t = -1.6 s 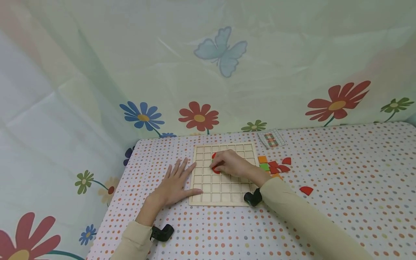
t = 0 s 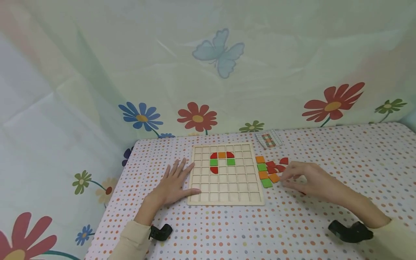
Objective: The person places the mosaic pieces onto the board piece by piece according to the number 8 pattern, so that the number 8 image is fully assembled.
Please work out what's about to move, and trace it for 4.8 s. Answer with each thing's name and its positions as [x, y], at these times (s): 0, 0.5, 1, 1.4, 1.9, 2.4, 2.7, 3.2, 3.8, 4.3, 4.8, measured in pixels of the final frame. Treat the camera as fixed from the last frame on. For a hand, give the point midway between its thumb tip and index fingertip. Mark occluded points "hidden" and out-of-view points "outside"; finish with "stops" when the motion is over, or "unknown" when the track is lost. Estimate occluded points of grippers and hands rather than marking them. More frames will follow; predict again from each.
red quarter-circle tile: [303, 189] [303, 189] [304, 189] [304, 189] [276, 178] [243, 166] [234, 166] [231, 169] stops
right hand: [291, 186] [311, 192] [309, 191] [310, 192] [282, 184] [248, 168] [241, 165] [238, 167] [238, 168] [240, 168] [272, 166]

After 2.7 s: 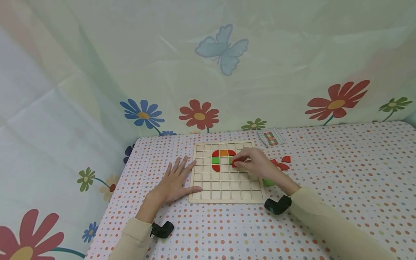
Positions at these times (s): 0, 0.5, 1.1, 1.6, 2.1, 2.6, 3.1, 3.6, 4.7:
orange square tile: [276, 176] [276, 176] [276, 176] [276, 176] [276, 176] [277, 177] [277, 177] [280, 178] [224, 166]
right hand: [243, 163] [239, 166] [240, 166] [242, 167] [274, 164] [282, 181] [283, 181] [287, 179] [230, 165]

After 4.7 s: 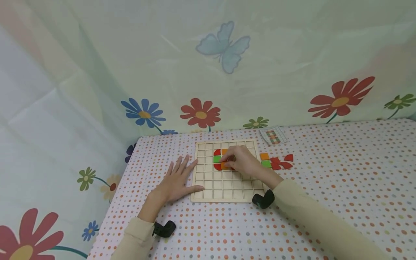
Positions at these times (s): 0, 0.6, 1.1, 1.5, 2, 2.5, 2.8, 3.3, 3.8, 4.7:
orange square tile: [268, 172] [268, 172] [268, 172] [268, 172] [268, 172] [266, 173] [267, 172] [268, 172] [268, 171] [230, 170]
right hand: [232, 165] [233, 166] [233, 167] [254, 164] [276, 176] [273, 173] [273, 173] [274, 174] [275, 174] [237, 171]

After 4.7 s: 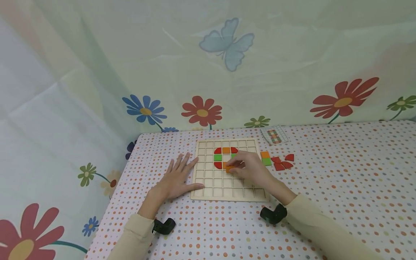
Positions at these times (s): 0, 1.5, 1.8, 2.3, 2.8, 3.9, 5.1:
red quarter-circle tile: [287, 165] [287, 165] [287, 165] [287, 165] [287, 165] [285, 163] [271, 163]
right hand: [238, 169] [234, 171] [234, 172] [234, 173] [234, 174] [292, 166] [278, 166]

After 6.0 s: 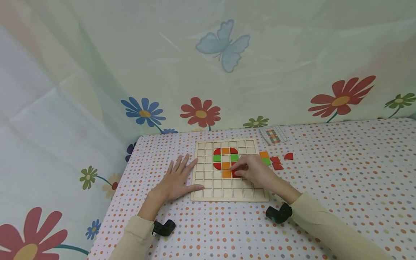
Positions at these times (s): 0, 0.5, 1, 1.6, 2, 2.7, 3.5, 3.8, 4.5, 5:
red quarter-circle tile: [289, 157] [289, 157] [289, 157] [289, 157] [289, 156] [290, 156] [259, 155] [229, 165] [217, 174] [217, 175]
right hand: [242, 172] [242, 173] [242, 173] [261, 166] [293, 153] [298, 157] [267, 157] [238, 165] [225, 174] [225, 175]

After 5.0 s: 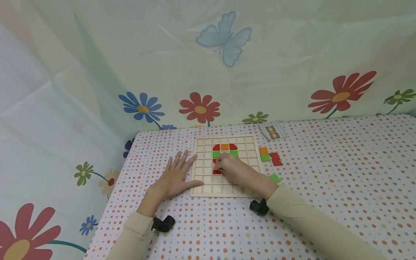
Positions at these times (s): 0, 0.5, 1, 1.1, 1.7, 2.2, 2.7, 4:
green square tile: [275, 178] [275, 178] [275, 178] [275, 178] [276, 179] [279, 179] [262, 174] [235, 180]
right hand: [225, 171] [228, 170] [265, 170] [272, 173] [280, 182] [283, 183] [267, 176] [242, 178]

